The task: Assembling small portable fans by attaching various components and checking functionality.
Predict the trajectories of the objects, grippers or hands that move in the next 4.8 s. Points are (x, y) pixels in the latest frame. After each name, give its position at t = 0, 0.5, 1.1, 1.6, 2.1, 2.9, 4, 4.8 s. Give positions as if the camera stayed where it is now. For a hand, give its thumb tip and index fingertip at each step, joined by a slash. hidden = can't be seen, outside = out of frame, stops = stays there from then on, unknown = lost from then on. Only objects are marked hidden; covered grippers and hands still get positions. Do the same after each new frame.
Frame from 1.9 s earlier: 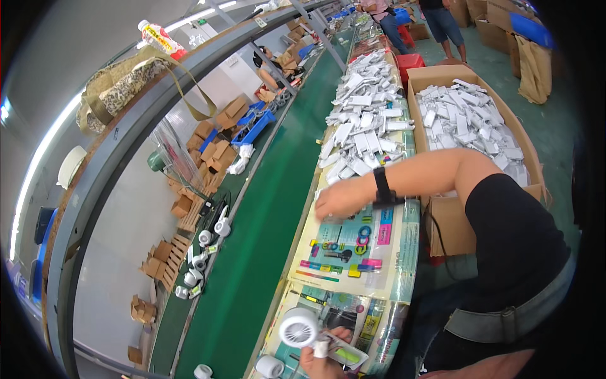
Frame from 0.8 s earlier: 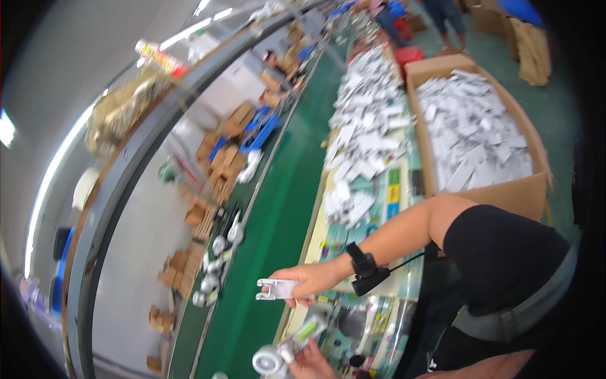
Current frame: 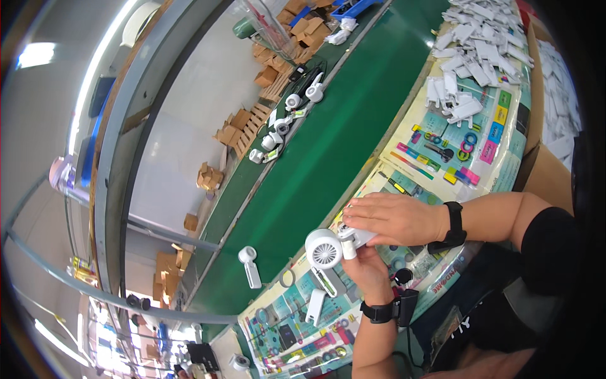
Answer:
white handheld fan: (341, 244) (397, 218) (298, 205) (275, 221) (258, 252) stops
white handheld fan with open handle: (324, 278) (324, 278) (324, 278) (324, 278) (324, 261) (378, 220) (383, 225) (376, 217)
white plastic handle cover: (360, 235) (422, 203) (311, 217) (280, 232) (260, 262) stops
left hand: (342, 244)/(342, 225) (328, 253)/(325, 237) (298, 213)/(298, 211) (274, 234)/(266, 234) (330, 272)/(308, 262) (383, 232)/(376, 216) (390, 232)/(381, 220) (385, 230)/(376, 220)
right hand: (373, 241)/(353, 220) (371, 235)/(379, 231) (376, 237)/(371, 224) (384, 249)/(378, 240) (384, 236)/(376, 225) (399, 219)/(382, 211) (397, 223)/(386, 218) (418, 278)/(415, 274)

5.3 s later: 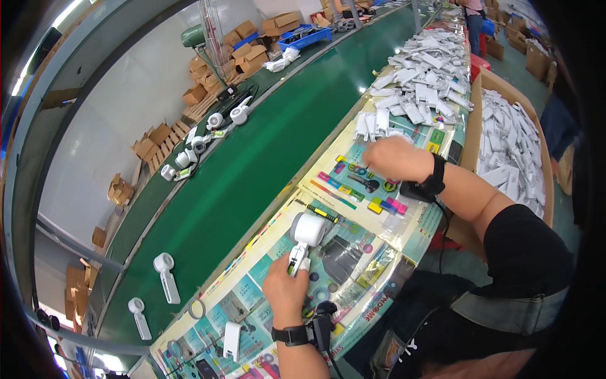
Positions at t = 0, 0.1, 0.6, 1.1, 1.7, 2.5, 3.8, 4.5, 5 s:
white handheld fan with open handle: (302, 245) (293, 247) (286, 246) (285, 243) (283, 249) hidden (284, 249) stops
yellow and black screwdriver: (320, 212) (320, 212) (315, 205) (320, 223) (312, 222) (289, 211) (320, 247) (318, 254) (318, 253)
right hand: (375, 164)/(376, 163) (378, 151)/(378, 152) (330, 212)/(324, 201) (300, 231)/(304, 247) (299, 223)/(302, 235) (306, 220)/(282, 196) (308, 255)/(305, 251) stops

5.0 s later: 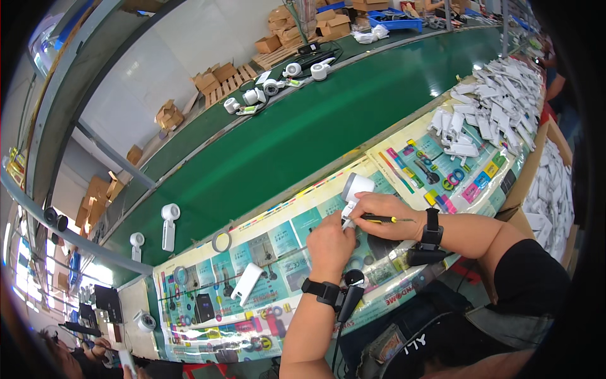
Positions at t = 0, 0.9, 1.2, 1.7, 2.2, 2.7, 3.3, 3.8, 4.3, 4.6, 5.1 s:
white handheld fan with open handle: (351, 204) (317, 183) (244, 167) (227, 172) (227, 178) stops
white handheld fan with grey rim: hidden (215, 268) (215, 268) (215, 268) (210, 265) (263, 200) (349, 186) (350, 188) (351, 186) (351, 194) (351, 199)
white plastic handle cover: hidden (228, 264) (228, 264) (228, 264) (231, 239) (238, 197) (330, 209) (334, 210) (335, 207) (340, 212) (343, 217)
yellow and black screwdriver: (381, 219) (402, 184) (390, 189) (385, 191) (384, 192) (367, 217) stops
left hand: (349, 227)/(341, 213) (320, 199)/(315, 200) (253, 175)/(243, 169) (270, 199)/(255, 184) (230, 259)/(221, 251) (236, 205)/(215, 187) (312, 213)/(314, 198) (312, 210)/(308, 195) (331, 224)/(319, 194) (336, 227)/(325, 197) (342, 223)/(332, 200)
right hand: (360, 222)/(360, 218) (374, 190)/(371, 190) (372, 199)/(369, 196) (368, 203)/(366, 201) (375, 195)/(373, 188) (386, 183)/(370, 167) (368, 176)/(361, 170) (367, 181)/(362, 172) (368, 176)/(364, 176) (364, 189)/(362, 181) (363, 196)/(361, 185)

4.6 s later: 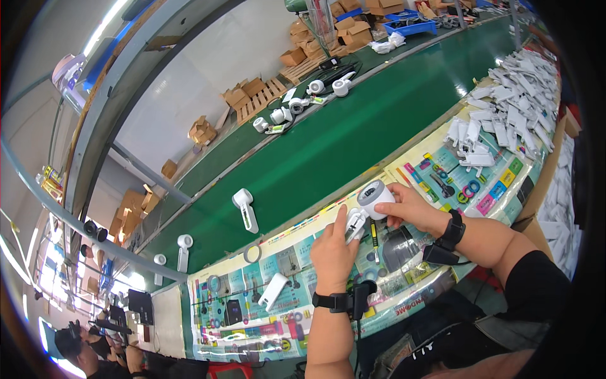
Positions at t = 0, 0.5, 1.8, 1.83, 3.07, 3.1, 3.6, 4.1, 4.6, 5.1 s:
white handheld fan with grey rim: (364, 212) (363, 217) (353, 218) (353, 218) (346, 224) (346, 224) (363, 226) (386, 213) stops
white plastic handle cover: (356, 228) (358, 232) (371, 242) (371, 242) (392, 186) (393, 187) hidden hidden hidden hidden
small white plastic hinge cap: hidden hidden hidden hidden (335, 228) (336, 228) (363, 225) (378, 228) (366, 223) (368, 222)
left hand: (353, 242)/(343, 214) (359, 238)/(349, 217) (359, 222)/(359, 215) (358, 222)/(359, 214) (334, 226)/(347, 217) (333, 227)/(347, 217) (353, 223)/(367, 218) (388, 240)/(384, 219) (376, 234)/(368, 214) (378, 236)/(366, 214)
right hand: (378, 207)/(379, 197) (377, 212)/(378, 202) (376, 242)/(366, 207) (375, 244)/(365, 208) (390, 202)/(385, 164) (390, 203)/(383, 167) (381, 213)/(371, 193) (390, 181)/(375, 184) (396, 173)/(381, 172) (401, 168)/(374, 183)

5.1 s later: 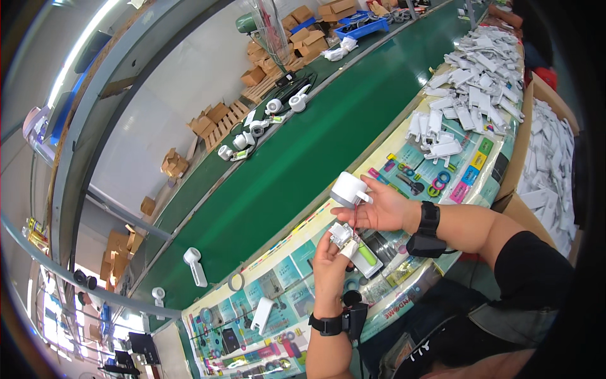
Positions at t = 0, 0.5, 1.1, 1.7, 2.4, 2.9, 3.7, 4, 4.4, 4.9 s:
white handheld fan with grey rim: (355, 222) (354, 221) (354, 222) (353, 222) (350, 221) (344, 227) (333, 198) (306, 61) (210, 119) (303, 127)
small white plastic hinge cap: (340, 233) (340, 232) (340, 233) (340, 230) (330, 230) (327, 228) (281, 241) (288, 238) (298, 240) (311, 243)
left hand: (352, 245)/(337, 225) (352, 244)/(339, 225) (349, 244)/(335, 225) (348, 244)/(332, 226) (325, 238)/(329, 228) (323, 238)/(324, 226) (283, 250)/(285, 239) (286, 250)/(288, 239) (296, 248)/(301, 239) (307, 252)/(315, 243)
right hand: (364, 174)/(340, 194) (365, 175)/(339, 198) (366, 175)/(340, 199) (367, 173)/(341, 196) (366, 174)/(341, 196) (352, 197)/(335, 215) (345, 181)/(325, 187) (317, 41)/(302, 54) (220, 111)/(227, 107) (308, 123)/(308, 127)

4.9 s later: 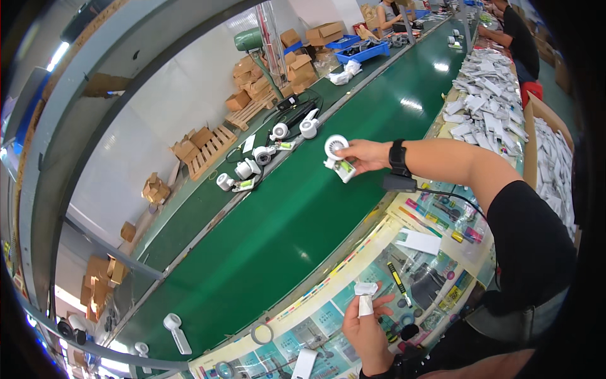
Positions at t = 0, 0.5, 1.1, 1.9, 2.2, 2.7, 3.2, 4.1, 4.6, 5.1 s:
white handheld fan with grey rim: (338, 158) (298, 127) (326, 132) (328, 142) (352, 148) (308, 148) (271, 154) stops
small white plastic hinge cap: (365, 289) (359, 300) (371, 290) (369, 298) (368, 301) (376, 296) (375, 293) (365, 277) hidden hidden
left hand: (364, 299)/(368, 288) (356, 311)/(359, 302) (371, 300)/(373, 290) (374, 306)/(381, 301) (366, 306)/(373, 302) (371, 304)/(377, 298) (372, 302)/(378, 295) (361, 293)/(362, 281) (364, 294)/(365, 277) (364, 299)/(366, 287)
right hand: (336, 153)/(333, 158) (308, 133)/(307, 135) (356, 196)/(352, 197) (330, 165)/(327, 152) (363, 167)/(349, 162) (298, 130)/(301, 127) (327, 216)/(322, 216) (374, 282)/(351, 284) (375, 289)/(367, 286) (297, 124)/(296, 118)

